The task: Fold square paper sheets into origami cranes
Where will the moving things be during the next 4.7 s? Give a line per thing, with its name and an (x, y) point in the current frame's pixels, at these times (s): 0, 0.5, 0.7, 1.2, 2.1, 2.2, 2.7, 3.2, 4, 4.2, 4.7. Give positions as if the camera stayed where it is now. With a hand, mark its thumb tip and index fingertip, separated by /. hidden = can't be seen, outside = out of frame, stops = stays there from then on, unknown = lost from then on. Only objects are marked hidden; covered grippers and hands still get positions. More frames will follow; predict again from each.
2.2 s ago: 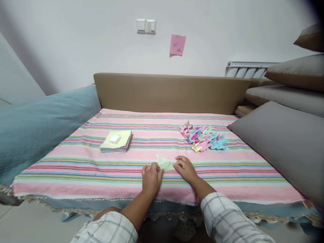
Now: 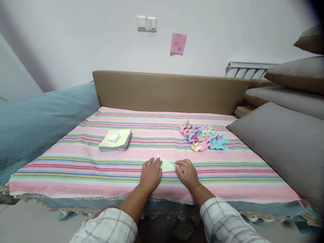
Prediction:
left hand: (160, 169)/(163, 162) (166, 173)/(170, 171) (164, 172)/(166, 171) (162, 173)/(160, 174) (164, 172)/(164, 174) (164, 173)/(164, 175) (162, 169)/(161, 170) (165, 171)/(166, 170) (163, 178)/(168, 171) stops
right hand: (177, 167)/(175, 171) (177, 166)/(175, 170) (177, 166)/(175, 170) (176, 167)/(174, 170) (172, 174)/(171, 167) (172, 174)/(171, 170) (172, 166)/(174, 171) (170, 165)/(174, 167) (172, 166)/(169, 159) (173, 165)/(170, 157) (170, 169)/(166, 164)

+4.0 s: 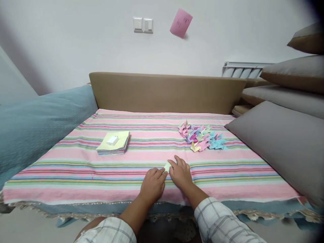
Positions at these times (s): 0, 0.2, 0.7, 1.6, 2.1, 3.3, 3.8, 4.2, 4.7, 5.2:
left hand: (163, 180)/(169, 173) (163, 180)/(168, 173) (163, 181)/(167, 174) (165, 185)/(167, 174) (164, 185)/(167, 174) (163, 184)/(166, 173) (164, 183)/(166, 173) (164, 183)/(167, 173) (164, 182)/(167, 172) (168, 171)/(166, 170)
right hand: (172, 168)/(168, 160) (173, 167)/(170, 158) (170, 170)/(166, 165) (178, 167)/(172, 163) (177, 170)/(173, 168) (179, 173)/(177, 165) stops

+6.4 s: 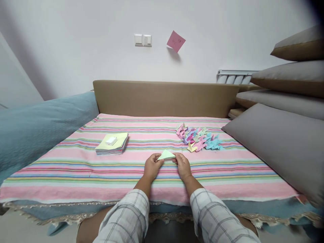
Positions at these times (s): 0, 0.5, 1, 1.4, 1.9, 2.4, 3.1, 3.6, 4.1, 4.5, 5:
light green origami paper: (167, 155) (167, 154) (164, 157) (165, 156) (167, 159) (168, 162) (165, 157) (167, 156) (167, 156) (163, 154) (159, 161)
left hand: (165, 160)/(162, 155) (163, 158)/(162, 155) (160, 155)/(157, 150) (161, 157)/(160, 152) (161, 160)/(160, 160) (163, 160)/(163, 161) (163, 158)/(160, 154) (171, 171)/(164, 155) (159, 157)/(158, 159) (153, 158)/(155, 154) (142, 167)/(149, 158)
right hand: (176, 153)/(172, 154) (175, 154)/(172, 155) (168, 159)/(168, 154) (169, 158)/(171, 153) (172, 156)/(173, 154) (174, 155)/(175, 152) (173, 156)/(174, 153) (175, 154)/(177, 153) (176, 153)/(177, 154) (178, 154)/(178, 155) (172, 157)/(172, 157)

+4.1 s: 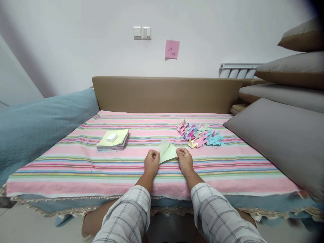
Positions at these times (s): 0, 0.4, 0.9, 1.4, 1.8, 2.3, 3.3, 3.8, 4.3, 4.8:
light green origami paper: (167, 152) (163, 150) (159, 157) (162, 162) (161, 162) (165, 166) (164, 163) (164, 164) (164, 159) (163, 158)
left hand: (159, 153)/(158, 155) (153, 154)/(155, 150) (143, 163)/(149, 154) (146, 165)/(151, 159) (146, 163)/(150, 160) (146, 165)/(152, 160) (148, 166)/(153, 164) (151, 167)/(150, 165) (152, 165)/(149, 166) (152, 161)/(150, 159)
right hand: (177, 149)/(177, 150) (178, 150)/(178, 151) (172, 153)/(172, 153) (175, 153)/(175, 153) (173, 156)/(171, 155) (181, 168)/(177, 164) (179, 167)/(176, 163) (181, 169)/(179, 166) (179, 165)/(178, 167) (176, 160)/(180, 166)

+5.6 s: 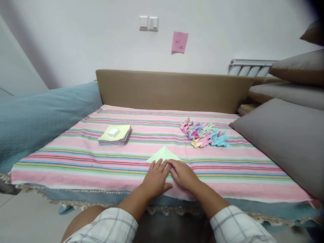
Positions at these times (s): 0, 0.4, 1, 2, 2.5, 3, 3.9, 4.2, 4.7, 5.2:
light green origami paper: (164, 155) (165, 157) (162, 157) (166, 156) (168, 154) (168, 160) (168, 162) (167, 163) (165, 160) (165, 158)
left hand: (172, 187)/(172, 166) (166, 188)/(170, 168) (151, 182)/(155, 167) (152, 171)/(151, 166) (150, 162)/(151, 158) (149, 162)/(151, 160) (170, 188)/(170, 170) (158, 173)/(163, 174) (150, 167)/(154, 167) (151, 160)/(147, 164)
right hand: (172, 170)/(166, 163) (180, 165)/(178, 163) (185, 163)/(183, 163) (176, 166)/(173, 162) (182, 163)/(182, 157) (187, 165)/(180, 164) (180, 163)/(180, 168) (184, 165)/(178, 162) (181, 166)/(177, 164) (179, 161)/(179, 165)

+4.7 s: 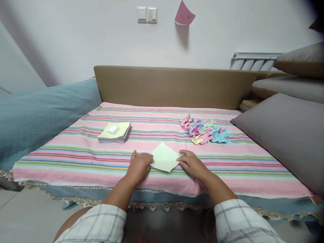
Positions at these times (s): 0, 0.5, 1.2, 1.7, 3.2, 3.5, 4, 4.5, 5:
left hand: (149, 165)/(153, 164) (150, 157)/(147, 161) (168, 187)/(170, 167) (167, 187)/(171, 166) (147, 163)/(145, 161) (149, 164)/(150, 158) (147, 162)/(149, 164) (150, 168)/(153, 165) (163, 175)/(166, 172)
right hand: (181, 163)/(176, 161) (178, 158)/(179, 162) (179, 158)/(179, 158) (177, 167)/(168, 162) (178, 162)/(178, 159) (178, 162)/(177, 157) (183, 163)/(177, 162) (177, 160)/(179, 164) (180, 156)/(180, 151)

